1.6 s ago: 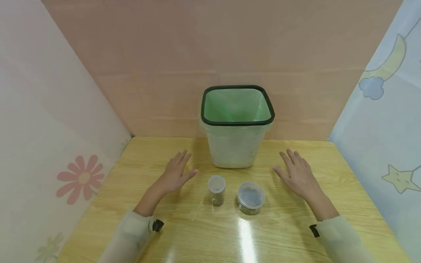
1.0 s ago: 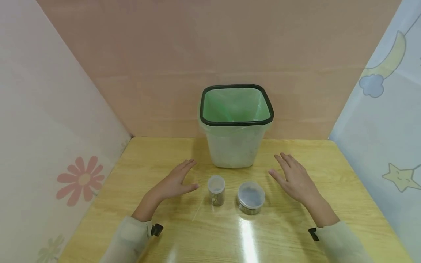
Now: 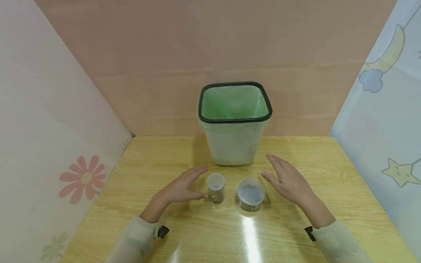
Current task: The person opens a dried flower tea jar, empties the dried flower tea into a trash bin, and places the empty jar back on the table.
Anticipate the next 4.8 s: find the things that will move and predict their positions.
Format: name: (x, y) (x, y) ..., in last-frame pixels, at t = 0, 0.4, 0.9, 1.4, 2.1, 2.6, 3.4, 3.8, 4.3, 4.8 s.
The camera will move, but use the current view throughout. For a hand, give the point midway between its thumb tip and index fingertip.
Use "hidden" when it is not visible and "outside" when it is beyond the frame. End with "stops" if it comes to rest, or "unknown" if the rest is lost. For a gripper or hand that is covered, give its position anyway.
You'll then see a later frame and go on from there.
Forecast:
left hand: (210, 184) (213, 185) (215, 186) (222, 191) (225, 193) (227, 192) (225, 193) (225, 194) (224, 194) (225, 186)
right hand: (269, 165) (262, 167) (251, 168) (243, 170) (233, 173) (223, 176) (217, 180) (218, 180) (220, 181) (222, 181)

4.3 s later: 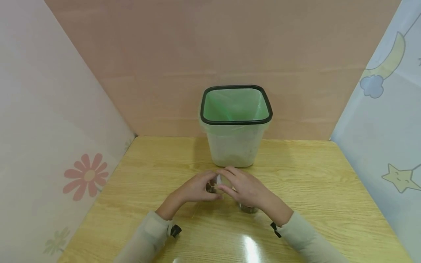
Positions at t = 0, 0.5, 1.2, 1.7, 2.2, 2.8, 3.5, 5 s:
left hand: (224, 194) (225, 187) (225, 181) (225, 184) (225, 183) stops

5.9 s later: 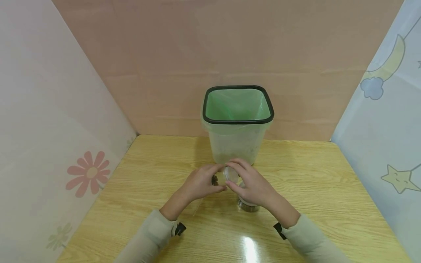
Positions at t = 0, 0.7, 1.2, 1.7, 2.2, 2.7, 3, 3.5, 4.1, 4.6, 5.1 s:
right hand: (228, 175) (228, 182) (228, 180) (229, 175) (227, 179) (225, 185) (223, 177) (223, 179) (223, 182) (225, 179) (225, 183)

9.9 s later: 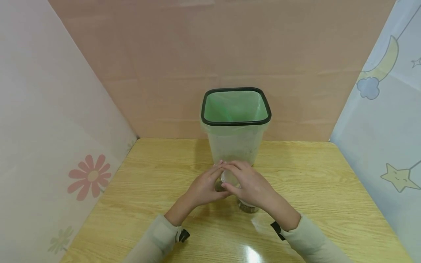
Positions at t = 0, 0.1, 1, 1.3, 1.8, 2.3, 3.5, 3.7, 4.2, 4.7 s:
small translucent round jar lid: (230, 178) (230, 178) (229, 179) (229, 179) (229, 180) (230, 179) (240, 176) (243, 175) (252, 176) (260, 176)
left hand: (234, 181) (234, 181) (233, 180) (234, 180) (234, 181) (235, 181) (229, 180) (229, 180) (227, 178) (224, 176)
right hand: (225, 178) (225, 178) (226, 180) (226, 180) (226, 180) (228, 179) (238, 177) (241, 176) (251, 176) (259, 176)

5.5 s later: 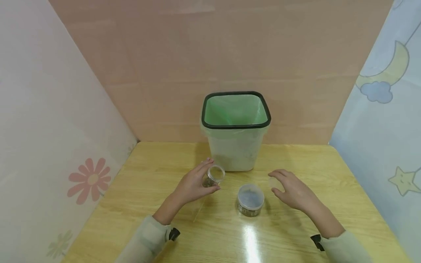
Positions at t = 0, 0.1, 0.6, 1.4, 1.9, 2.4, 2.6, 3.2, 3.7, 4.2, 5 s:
small clear jar of dried flower tea: (213, 177) (213, 177) (213, 177) (212, 176) (210, 174) (210, 173) (210, 172) (206, 169) (203, 167) (200, 164) (194, 154)
small translucent round jar lid: (276, 183) (277, 184) (279, 187) (279, 191) (279, 192) (280, 193) (280, 193) (281, 193) stops
left hand: (220, 177) (219, 177) (220, 177) (219, 176) (217, 175) (216, 174) (216, 173) (213, 170) (209, 167) (206, 163) (201, 156)
right hand: (275, 184) (275, 185) (279, 189) (279, 194) (279, 195) (280, 196) (280, 196) (281, 196) (281, 197) (281, 187) (287, 157)

